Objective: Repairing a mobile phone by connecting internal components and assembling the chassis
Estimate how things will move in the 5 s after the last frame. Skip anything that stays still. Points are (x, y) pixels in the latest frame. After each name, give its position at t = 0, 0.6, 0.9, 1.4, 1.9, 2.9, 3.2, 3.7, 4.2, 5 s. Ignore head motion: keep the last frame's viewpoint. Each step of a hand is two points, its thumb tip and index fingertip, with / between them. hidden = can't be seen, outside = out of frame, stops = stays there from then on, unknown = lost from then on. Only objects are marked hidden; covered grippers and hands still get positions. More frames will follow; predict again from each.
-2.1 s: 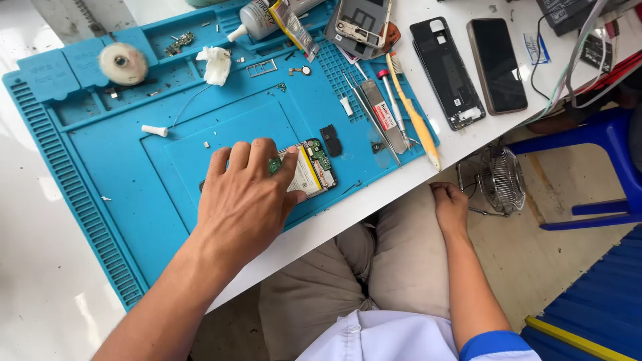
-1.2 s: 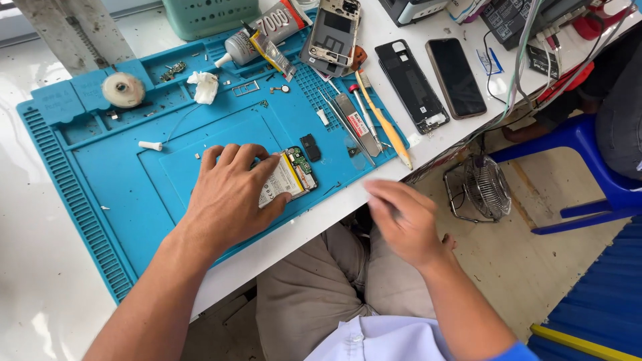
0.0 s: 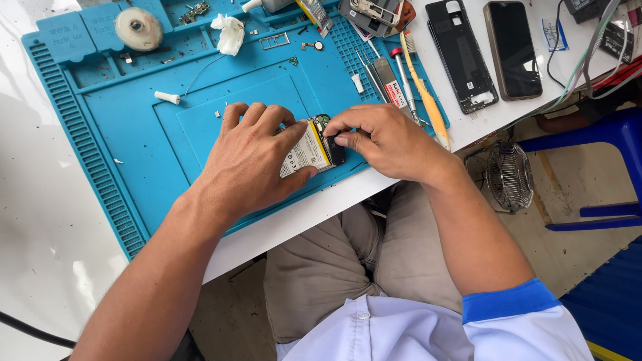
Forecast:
left hand: (314, 172)/(306, 124) (315, 173)/(307, 123) (315, 173)/(308, 122) (313, 171)/(308, 125) (312, 166)/(333, 136) (313, 162)/(333, 136) (313, 162)/(334, 135) (315, 166)/(331, 136) (315, 163)/(332, 135) (317, 165)/(330, 130)
right hand: (339, 137)/(326, 135) (338, 149)/(325, 130) (336, 152)/(322, 130) (338, 151)/(335, 130) (338, 151)/(338, 133) (353, 136)/(350, 124) (361, 134)/(356, 127) (364, 134)/(358, 128) (364, 134)/(357, 127) (358, 142)/(342, 135)

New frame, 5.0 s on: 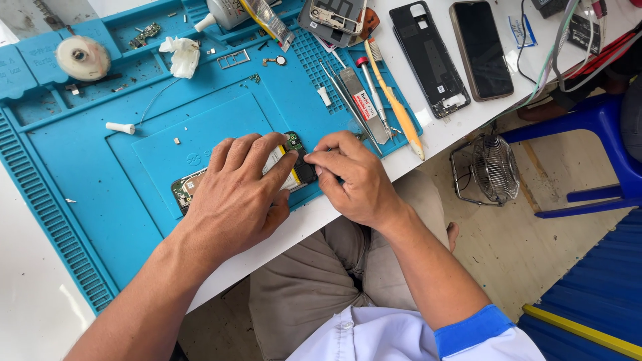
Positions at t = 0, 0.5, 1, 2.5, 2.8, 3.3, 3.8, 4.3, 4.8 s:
opened phone body with battery: (246, 174) (246, 174) (246, 174) (246, 174) (246, 174) (246, 174) (249, 175) (256, 183) (259, 188)
small black speaker module: (305, 169) (305, 169) (305, 169) (305, 169) (305, 169) (305, 169) (308, 168) (314, 176) (320, 186)
left hand: (283, 189)/(293, 153) (285, 191)/(298, 157) (287, 192)/(297, 155) (284, 192)/(296, 157) (285, 193)/(293, 155) (288, 194)/(294, 151) (282, 213)/(244, 149) (284, 214)/(250, 157) (283, 214)/(258, 157)
right hand: (324, 163)/(307, 157) (333, 166)/(315, 154) (332, 165)/(321, 156) (327, 170)/(310, 158) (329, 170)/(312, 158) (331, 170)/(314, 157) (321, 169)/(312, 156) (301, 194)/(305, 145) (296, 213)/(270, 143)

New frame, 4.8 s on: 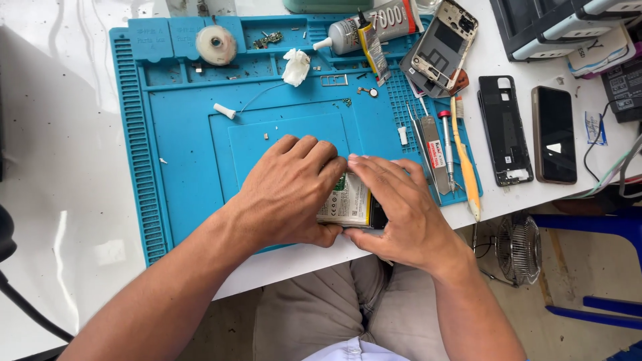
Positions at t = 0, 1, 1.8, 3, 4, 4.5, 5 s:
opened phone body with battery: (323, 199) (365, 152) (336, 123) (342, 144) stops
small black speaker module: (377, 214) (407, 190) (373, 174) (344, 202) (346, 205) (338, 206) (340, 209)
beige phone midframe: (445, 44) (445, 44) (445, 44) (479, 30) (397, 142) (365, 146) (361, 151)
left hand: (336, 230)/(333, 171) (352, 182)/(331, 100) (310, 91)/(357, 97) (314, 96)/(379, 120) (310, 118)/(362, 114) (307, 104)/(362, 118) (309, 103)/(364, 117)
right hand: (348, 232)/(352, 162) (359, 194)/(396, 135) (325, 174)/(374, 104) (473, 41)/(476, 50) (447, 214)/(442, 206) (415, 208)/(409, 205) (407, 212)/(400, 210)

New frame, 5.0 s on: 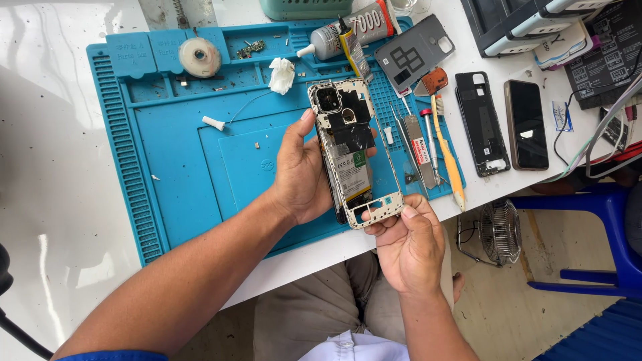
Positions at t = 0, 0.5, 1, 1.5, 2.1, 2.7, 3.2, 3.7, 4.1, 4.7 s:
opened phone body with battery: (343, 154) (343, 155) (346, 154) (343, 154) (345, 156) (344, 155) (344, 155) (350, 159) (365, 154) (363, 156)
small black speaker module: (348, 214) (356, 211) (357, 212) (350, 212) (357, 213) (356, 212) (359, 212) (364, 218) (373, 219) (371, 216)
left hand: (309, 112)/(362, 123) (317, 116)/(364, 122) (317, 115)/(364, 120) (310, 116)/(366, 126) (320, 117)/(367, 119) (321, 117)/(367, 123) (323, 118)/(367, 124) (326, 121)/(369, 123) (343, 123)/(381, 123) (341, 120)/(378, 129)
right hand: (407, 210)/(400, 208) (409, 214)/(399, 213) (398, 208)/(390, 207) (400, 207)/(391, 208) (392, 210)/(385, 212) (390, 208)/(383, 209) (392, 208)/(384, 209) (388, 211)/(380, 212) (388, 209)/(383, 213) (389, 224)/(402, 201)

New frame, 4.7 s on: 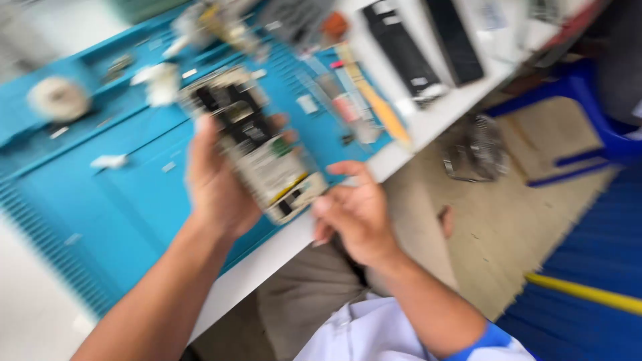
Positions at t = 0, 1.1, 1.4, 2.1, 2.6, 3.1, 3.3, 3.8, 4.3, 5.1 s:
small black speaker module: (287, 206) (285, 208) (285, 210) (286, 209) (282, 209) (279, 209) (276, 209) (274, 210) stops
left hand: (207, 121)/(262, 113) (206, 120)/(269, 111) (210, 123)/(269, 109) (211, 124)/(267, 103) (209, 124)/(267, 105) (201, 123)/(263, 104) (196, 123)/(260, 105) (192, 124)/(260, 105) stops
right hand: (318, 203)/(331, 172) (285, 219)/(281, 195) (281, 225)/(274, 198) (282, 222)/(285, 186) (281, 220)/(286, 190) (286, 213)/(284, 186) (287, 210)/(281, 182) (289, 207)/(279, 180) (269, 222)/(266, 247) (303, 201)/(283, 213)

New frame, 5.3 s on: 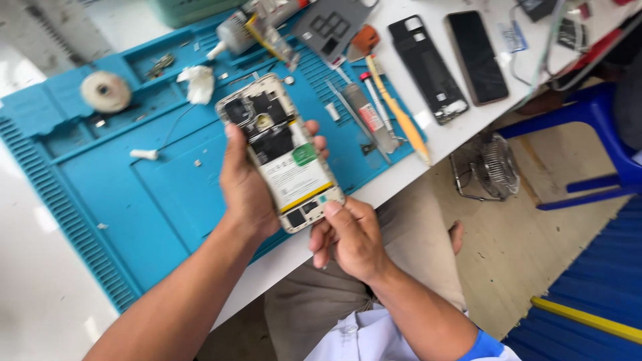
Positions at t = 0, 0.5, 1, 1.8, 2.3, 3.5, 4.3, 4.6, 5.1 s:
opened phone body with battery: (281, 153) (283, 153) (290, 160) (305, 171) (307, 176) (317, 181) (317, 187) (318, 183) (329, 202)
small black speaker module: (298, 217) (294, 220) (295, 228) (298, 237) (298, 242) (301, 243) (293, 246) (300, 243) (308, 253)
beige phone midframe: (281, 152) (283, 152) (290, 159) (305, 170) (307, 175) (317, 180) (317, 186) (318, 182) (330, 201)
left hand: (228, 127)/(299, 115) (231, 125)/(305, 117) (243, 129)/(316, 127) (263, 131)/(327, 144) (266, 122)/(321, 152) (292, 148)/(327, 189) (305, 147)/(325, 186) (309, 154)/(318, 156) (316, 161)/(333, 175)
right hand: (329, 205)/(309, 214) (332, 212)/(312, 222) (344, 212)/(356, 235) (348, 185)/(353, 208) (347, 188)/(357, 210) (351, 113)/(331, 107) (356, 118)/(334, 111) (346, 123)/(335, 111) (351, 125)/(350, 156)

